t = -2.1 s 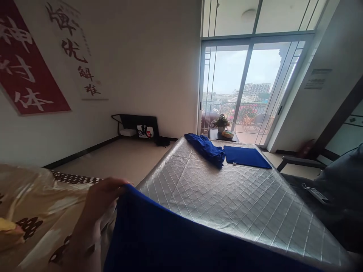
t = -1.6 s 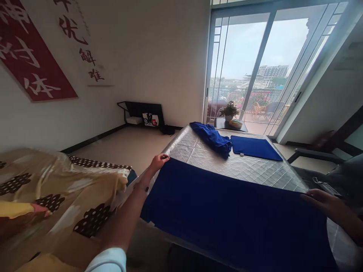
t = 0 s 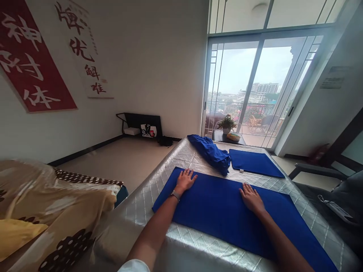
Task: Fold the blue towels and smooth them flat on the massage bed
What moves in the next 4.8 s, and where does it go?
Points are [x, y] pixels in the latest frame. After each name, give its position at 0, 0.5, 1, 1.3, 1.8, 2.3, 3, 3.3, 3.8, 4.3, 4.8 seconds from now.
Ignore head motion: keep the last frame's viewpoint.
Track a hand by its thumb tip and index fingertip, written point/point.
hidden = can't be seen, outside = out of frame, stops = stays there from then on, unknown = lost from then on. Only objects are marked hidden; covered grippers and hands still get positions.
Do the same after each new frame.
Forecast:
left hand: [197, 176]/[194, 171] [184, 174]/[180, 169] [184, 174]/[181, 168] [184, 174]/[181, 168] [184, 174]/[181, 169] [214, 181]/[212, 175] [185, 174]/[181, 168] [184, 175]/[179, 169] [181, 174]/[181, 170] [222, 196]/[218, 187] [178, 195]/[172, 184]
right hand: [242, 191]/[243, 185] [277, 198]/[283, 194] [225, 187]/[227, 180] [236, 191]/[238, 183] [283, 201]/[288, 197] [283, 201]/[287, 197] [282, 201]/[287, 197] [283, 201]/[285, 195] [222, 193]/[225, 185] [224, 194]/[226, 186] [227, 195]/[229, 187]

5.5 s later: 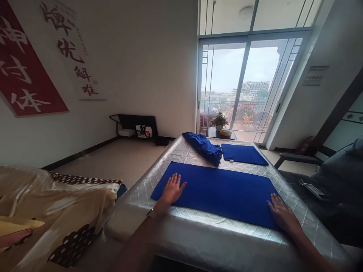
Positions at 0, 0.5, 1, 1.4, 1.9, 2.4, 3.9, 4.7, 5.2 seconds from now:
left hand: [188, 183]/[182, 176] [198, 186]/[194, 177] [172, 187]/[166, 177] [172, 186]/[166, 177] [193, 178]/[189, 172] [181, 170]/[176, 165] [183, 166]/[182, 162] stops
right hand: [269, 204]/[271, 195] [269, 204]/[271, 195] [270, 204]/[271, 195] [225, 181]/[227, 174] unknown

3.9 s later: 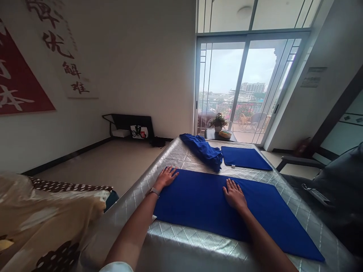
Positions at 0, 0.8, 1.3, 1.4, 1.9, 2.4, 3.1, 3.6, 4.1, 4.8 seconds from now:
right hand: [224, 187]/[227, 180] [230, 184]/[231, 177] [266, 188]/[270, 183] [266, 188]/[270, 183] [214, 181]/[216, 174] [262, 188]/[266, 184] stops

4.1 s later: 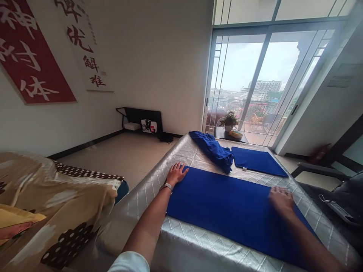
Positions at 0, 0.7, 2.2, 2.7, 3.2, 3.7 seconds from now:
left hand: [188, 169]/[184, 164] [187, 169]/[184, 164] [185, 172]/[179, 166] [185, 172]/[180, 166] [197, 180]/[199, 171] [188, 197]/[185, 184]

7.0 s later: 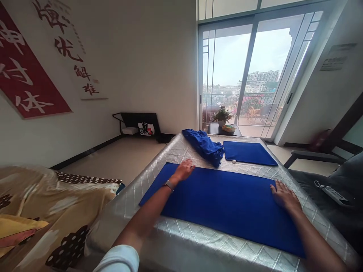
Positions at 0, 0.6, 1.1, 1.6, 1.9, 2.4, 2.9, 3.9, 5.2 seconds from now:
left hand: [195, 167]/[194, 162] [181, 167]/[178, 162] [177, 167]/[174, 162] [177, 167]/[175, 162] [176, 167]/[174, 162] [208, 177]/[207, 171] [186, 174]/[182, 167] [170, 172]/[168, 166] [168, 193]/[162, 181]
right hand: [272, 185]/[277, 181] [272, 186]/[278, 181] [263, 180]/[266, 175] [223, 179]/[227, 172] [261, 184]/[267, 179] [259, 183]/[265, 178] unknown

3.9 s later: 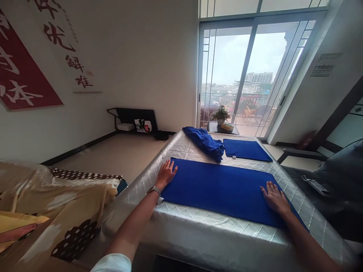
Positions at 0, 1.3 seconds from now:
left hand: [176, 167]/[173, 161] [176, 186]/[168, 175]
right hand: [261, 189]/[266, 183] [226, 190]/[228, 182]

